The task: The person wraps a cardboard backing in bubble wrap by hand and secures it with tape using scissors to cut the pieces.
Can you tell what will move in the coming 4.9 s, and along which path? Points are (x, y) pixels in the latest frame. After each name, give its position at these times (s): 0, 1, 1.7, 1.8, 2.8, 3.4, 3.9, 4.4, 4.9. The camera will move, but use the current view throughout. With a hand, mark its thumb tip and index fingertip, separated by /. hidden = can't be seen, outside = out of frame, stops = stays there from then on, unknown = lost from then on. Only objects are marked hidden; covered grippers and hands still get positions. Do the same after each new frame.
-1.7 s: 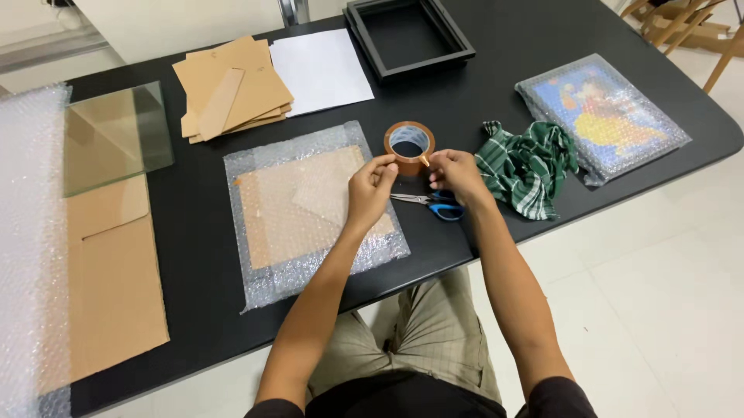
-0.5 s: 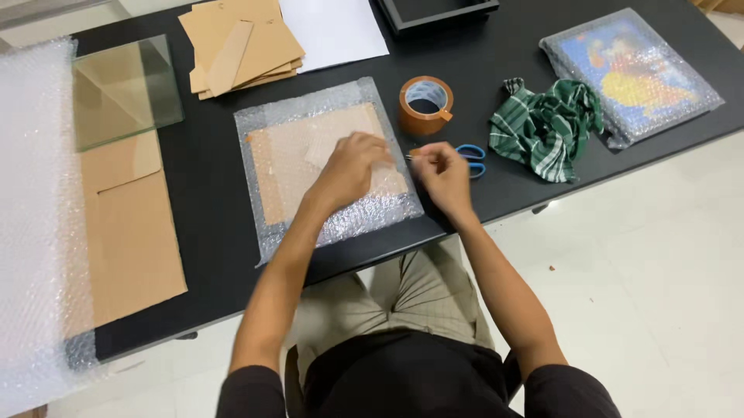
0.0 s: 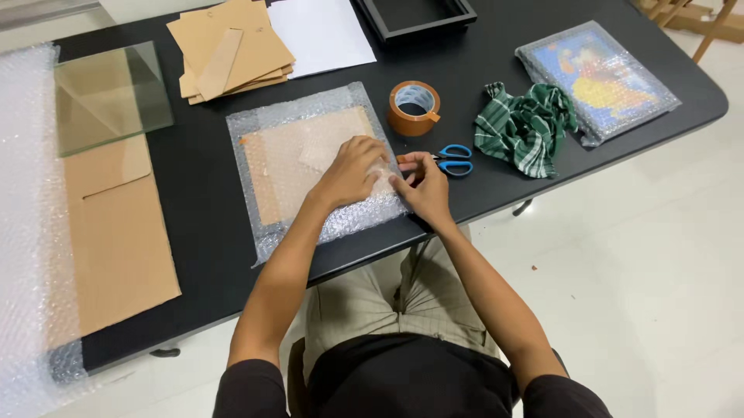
small piece of brown tape: (402, 160) (406, 170) (401, 176) (404, 165) (386, 178) stops
left hand: (378, 176)/(386, 165) (374, 186)/(376, 175) (385, 173)/(388, 170) (368, 176)/(373, 168) (372, 185)/(370, 184) (376, 194)/(373, 181) (377, 193)/(377, 186) (394, 154)/(396, 147) (404, 127)/(409, 112)
right hand: (392, 180)/(404, 161) (411, 166)/(413, 162) (399, 172)/(401, 171) (407, 169)/(408, 165) (391, 180)/(389, 167) (393, 182)/(384, 162) (389, 180)/(386, 167) (432, 133)/(438, 128) (434, 118)/(432, 118)

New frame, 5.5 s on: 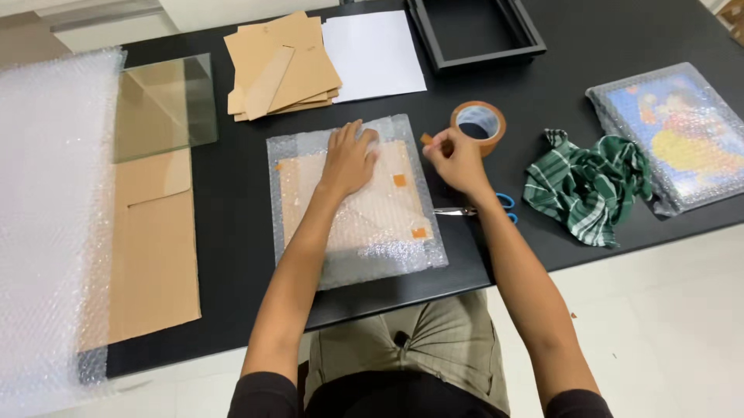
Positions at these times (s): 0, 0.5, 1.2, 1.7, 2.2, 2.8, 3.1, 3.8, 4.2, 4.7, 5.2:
bubble-wrapped cardboard backing: (352, 200) (350, 195) (341, 201) stops
small piece of brown tape: (427, 138) (411, 124) (436, 195) (424, 194) (425, 184) (419, 207) (419, 213) (395, 221) (362, 253) (356, 247) (352, 247)
left hand: (376, 152)/(375, 137) (368, 159)/(366, 138) (410, 243)/(410, 229) (411, 244)/(408, 228) (416, 241)/(411, 229) (417, 242)/(412, 228) (418, 244)/(412, 229) (358, 292)/(348, 271) (357, 276)/(347, 272) (355, 277)/(352, 258) (351, 263)/(344, 260)
right hand: (428, 150)/(433, 146) (410, 145)/(416, 132) (428, 228)/(440, 202) (420, 240)/(426, 202) (419, 231)/(425, 192) (424, 234)/(421, 214) (427, 237)/(422, 221) (385, 283)/(387, 236) (374, 277)/(371, 254) (371, 262)/(375, 260) (372, 265)/(372, 272)

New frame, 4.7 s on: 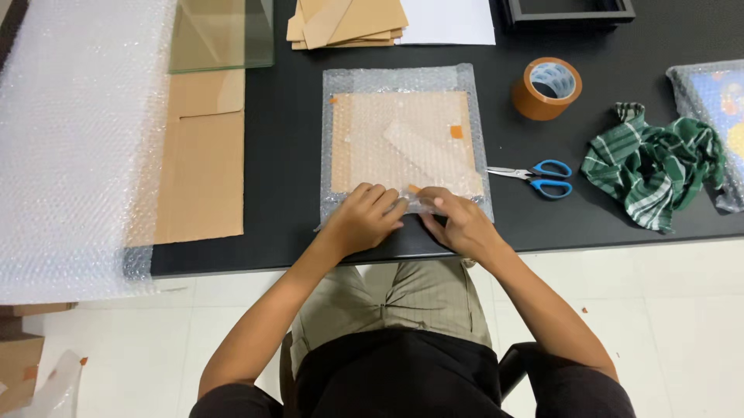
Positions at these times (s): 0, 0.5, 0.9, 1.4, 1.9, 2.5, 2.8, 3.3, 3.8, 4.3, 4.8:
small piece of brown tape: (414, 189) (411, 187) (416, 175) (414, 166) (463, 123) (373, 128) (372, 119) (382, 117) (383, 123) (396, 126) (401, 110)
left hand: (405, 220)/(403, 202) (401, 208)/(393, 204) (400, 204)/(400, 205) (399, 192)/(404, 196) (410, 195)/(404, 191) (401, 195)/(404, 192) stops
right hand: (422, 209)/(434, 203) (424, 212)/(430, 214) (416, 214)/(439, 188) (417, 200)/(427, 185) (422, 196)/(457, 132) (423, 193)/(379, 138) (422, 188)/(375, 127) (414, 195)/(384, 125) (413, 188)/(388, 129) (417, 192)/(398, 136) (413, 193)/(399, 119)

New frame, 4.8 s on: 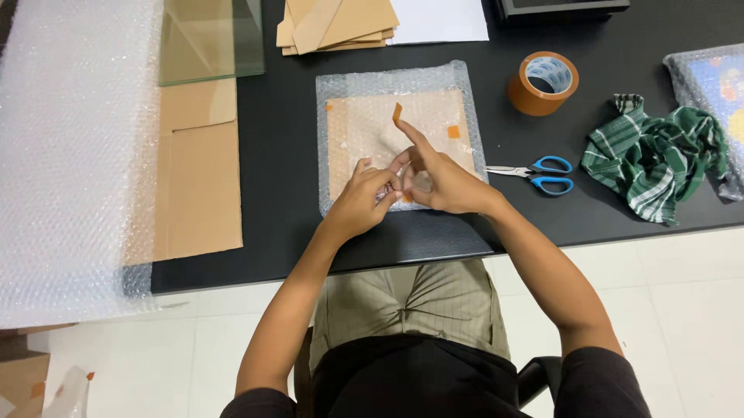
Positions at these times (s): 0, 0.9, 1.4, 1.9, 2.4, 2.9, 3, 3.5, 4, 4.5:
small piece of brown tape: (408, 196) (408, 199) (409, 197) (423, 184) (407, 192) (405, 192) (405, 192) (408, 190) (415, 196) (428, 191)
small piece of brown tape: (398, 111) (410, 115) (435, 125) (459, 101) (380, 104) (382, 108) (385, 108) (401, 100) (429, 102) (403, 111)
right hand: (413, 195)/(396, 121) (415, 195)/(409, 122) (420, 194)/(431, 128) (427, 179)/(453, 107) (412, 192)/(385, 116) (409, 194)/(386, 118) (408, 196)/(389, 117) (414, 186)/(402, 109) (419, 191)/(425, 111) (413, 191)/(405, 119)

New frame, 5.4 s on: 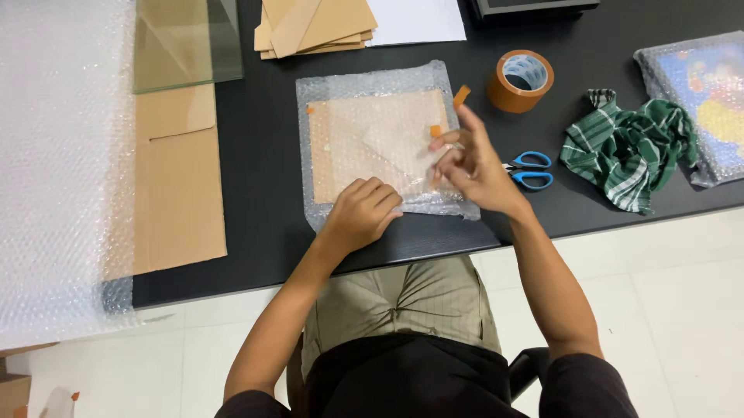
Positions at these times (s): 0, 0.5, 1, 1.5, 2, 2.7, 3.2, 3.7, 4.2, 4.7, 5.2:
small piece of brown tape: (435, 182) (419, 200) (426, 204) (433, 208) (443, 192) (420, 196) (412, 194) (404, 190) (396, 190) (400, 179) (401, 191)
small piece of brown tape: (462, 95) (432, 161) (491, 199) (480, 209) (521, 168) (473, 130) (445, 113) (434, 125) (432, 130) (432, 127) hidden
left hand: (406, 212)/(396, 206) (406, 209)/(399, 208) (405, 209)/(402, 216) (407, 208)/(405, 209) (406, 207)/(402, 211) (402, 206)/(399, 201) (397, 201)/(395, 200) (398, 207)/(393, 189) (393, 191)/(389, 196) (400, 199)/(391, 192) (392, 201)/(392, 203)
right hand: (445, 172)/(460, 102) (416, 230)/(424, 159) (432, 217)/(488, 188) (434, 214)/(482, 200) (435, 215)/(522, 164) (417, 199)/(469, 134) (416, 196)/(446, 119) (404, 193)/(435, 130) (402, 192)/(431, 135) (409, 180)/(431, 134) (413, 201)/(373, 162)

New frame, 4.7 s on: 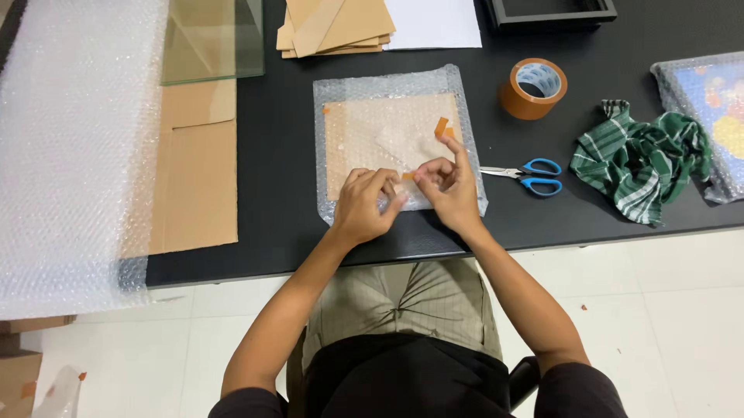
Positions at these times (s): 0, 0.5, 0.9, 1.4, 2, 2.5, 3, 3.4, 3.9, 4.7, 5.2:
bubble-wrapped cardboard backing: (394, 143) (390, 145) (391, 145) (393, 144) (392, 142) (391, 141) (394, 145) (398, 148) (408, 150) stops
small piece of brown tape: (408, 176) (408, 188) (407, 197) (404, 197) (406, 195) (408, 197) (411, 198) (411, 198) (411, 198) (411, 198) hidden
small piece of brown tape: (442, 127) hidden hidden hidden hidden hidden hidden (505, 175) (498, 193) (500, 193) (490, 183)
left hand: (407, 194)/(398, 187) (399, 197)/(399, 199) (401, 195)/(396, 200) (400, 193)/(398, 197) (401, 195)/(396, 197) (402, 201)/(405, 195) (413, 212)/(409, 195) (450, 217)/(444, 188) (504, 208)/(502, 195) (499, 185)/(500, 184) (476, 196)/(475, 199)
right hand: (416, 178)/(441, 134) (419, 196)/(382, 157) (415, 189)/(368, 159) (410, 191)/(374, 149) (413, 191)/(389, 140) (410, 169)/(419, 96) (446, 203)/(458, 160) (506, 185)/(508, 182) (499, 203)/(499, 199) (505, 198)/(516, 182) (489, 206)/(535, 164)

